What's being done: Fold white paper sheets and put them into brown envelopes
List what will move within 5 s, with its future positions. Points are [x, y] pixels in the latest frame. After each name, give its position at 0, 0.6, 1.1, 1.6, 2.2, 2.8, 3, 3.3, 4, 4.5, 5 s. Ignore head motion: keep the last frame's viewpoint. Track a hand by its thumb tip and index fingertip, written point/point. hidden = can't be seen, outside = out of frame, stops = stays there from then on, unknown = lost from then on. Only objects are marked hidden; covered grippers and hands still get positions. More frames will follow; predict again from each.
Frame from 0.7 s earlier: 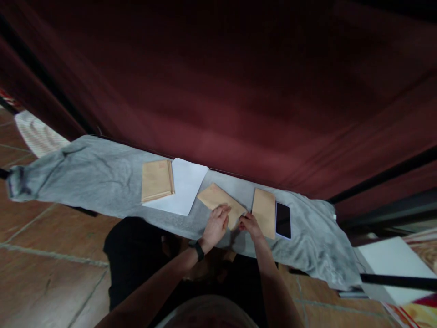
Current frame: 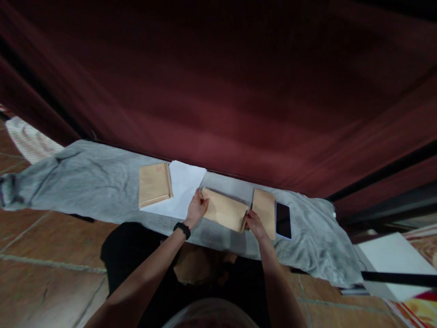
brown envelope: [225, 210] [215, 212] stops
left hand: [206, 199]/[200, 189] [227, 220]/[229, 208] [229, 225]/[235, 214] [218, 209]/[215, 198] [220, 224]/[227, 215] [225, 220]/[228, 212] [236, 218]/[240, 213] [239, 220]/[242, 213] [229, 239]/[235, 226] [235, 247]/[238, 236] [237, 250]/[240, 234]
right hand: [243, 216]/[241, 215] [239, 215]/[237, 216] [234, 219]/[233, 210] [225, 226]/[228, 213] [233, 223]/[237, 211] [226, 227]/[230, 215] [223, 230]/[229, 218] [223, 239]/[228, 225] [234, 227]/[229, 219] [228, 216]/[228, 205] [232, 210]/[229, 204]

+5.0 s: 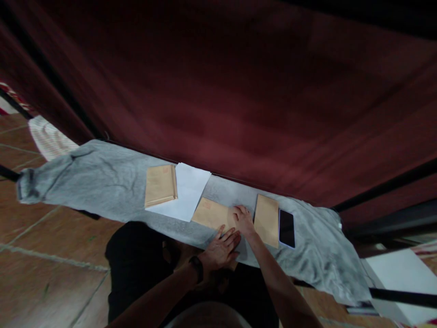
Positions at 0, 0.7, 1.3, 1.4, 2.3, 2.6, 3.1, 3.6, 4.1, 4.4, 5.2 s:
brown envelope: [218, 217] [232, 210] [229, 210] [228, 210] [229, 212] [229, 211] [232, 210] [242, 213] [237, 212] stops
left hand: [239, 255]/[243, 240] [229, 242]/[237, 230] [234, 255]/[237, 240] [235, 255]/[237, 240] [232, 254]/[236, 239] [220, 239]/[223, 227] [226, 222]/[225, 213] [229, 226]/[233, 217] [226, 226]/[231, 216] [244, 222]/[246, 210] [243, 219]/[248, 210]
right hand: [235, 214]/[232, 208] [238, 222]/[239, 226] [233, 226]/[230, 216] [231, 221]/[231, 210] [232, 233]/[231, 221] [225, 249]/[228, 234] [232, 236]/[232, 223] unknown

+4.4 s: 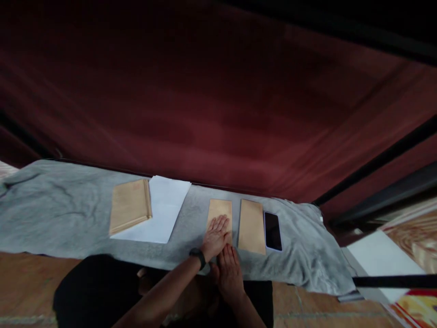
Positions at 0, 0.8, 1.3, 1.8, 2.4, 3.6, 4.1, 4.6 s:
brown envelope: [220, 222] [218, 224] [218, 227] [219, 227] [217, 227] [220, 224] [231, 218] [252, 226]
left hand: [228, 233]/[231, 220] [228, 231]/[232, 219] [219, 276]/[224, 251] [216, 282]/[224, 255] [216, 289]/[222, 259] [214, 275]/[221, 256] [212, 268]/[218, 250] [211, 267]/[219, 253]
right hand: [214, 265]/[217, 249] [219, 267]/[218, 249] [223, 271]/[220, 255] [215, 218]/[216, 208] [219, 269]/[221, 249] [232, 251]/[231, 244] [243, 243]/[243, 241] [261, 249]/[261, 247]

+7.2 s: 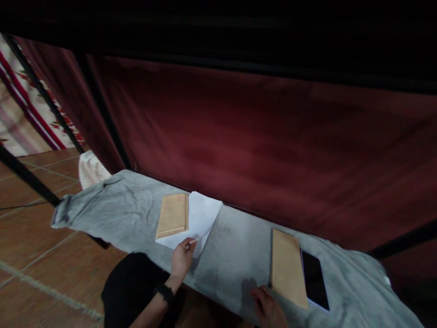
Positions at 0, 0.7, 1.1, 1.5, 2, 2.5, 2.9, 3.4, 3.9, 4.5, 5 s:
right hand: [257, 301]/[250, 298] [252, 268]/[252, 264] [259, 268]/[259, 258] [240, 270]/[240, 255] [242, 278]/[255, 263] [240, 250]/[241, 238] [250, 249]/[258, 239] [244, 226]/[245, 219] [250, 226]/[257, 220] [239, 249]/[241, 238] [245, 282]/[255, 267]

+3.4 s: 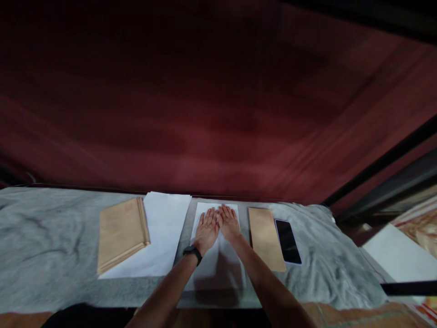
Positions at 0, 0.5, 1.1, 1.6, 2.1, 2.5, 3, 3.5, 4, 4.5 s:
left hand: [216, 224]/[218, 212] [209, 216]/[206, 205] [211, 248]/[211, 232] [200, 273]/[197, 252] [208, 282]/[205, 260] [197, 286]/[192, 263] [216, 268]/[215, 248] [212, 269]/[204, 248] [215, 264]/[212, 245] [209, 239]/[206, 224]
right hand: [219, 217]/[219, 209] [225, 215]/[231, 206] [216, 245]/[217, 231] [227, 278]/[236, 257] [227, 285]/[233, 263] [234, 293]/[241, 269] [225, 270]/[229, 251] [222, 260]/[224, 243] [225, 260]/[231, 242] [226, 259]/[232, 242]

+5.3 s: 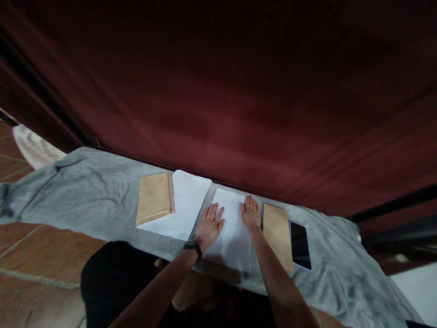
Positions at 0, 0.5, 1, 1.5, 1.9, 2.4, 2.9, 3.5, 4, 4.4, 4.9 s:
left hand: [223, 221]/[223, 208] [223, 221]/[223, 209] [227, 227]/[228, 213] [231, 268]/[234, 246] [224, 273]/[230, 250] [211, 264]/[212, 241] [228, 247]/[234, 231] [222, 232]/[219, 216] [239, 220]/[239, 206] [229, 207]/[227, 195] [227, 207]/[227, 196]
right hand: [243, 205]/[247, 197] [229, 229]/[234, 216] [230, 252]/[239, 236] [233, 255]/[236, 238] [233, 260]/[241, 242] [236, 271]/[246, 252] [233, 251]/[236, 235] [239, 243]/[249, 230] [239, 243]/[250, 230] [238, 243]/[250, 231] [231, 213]/[232, 204]

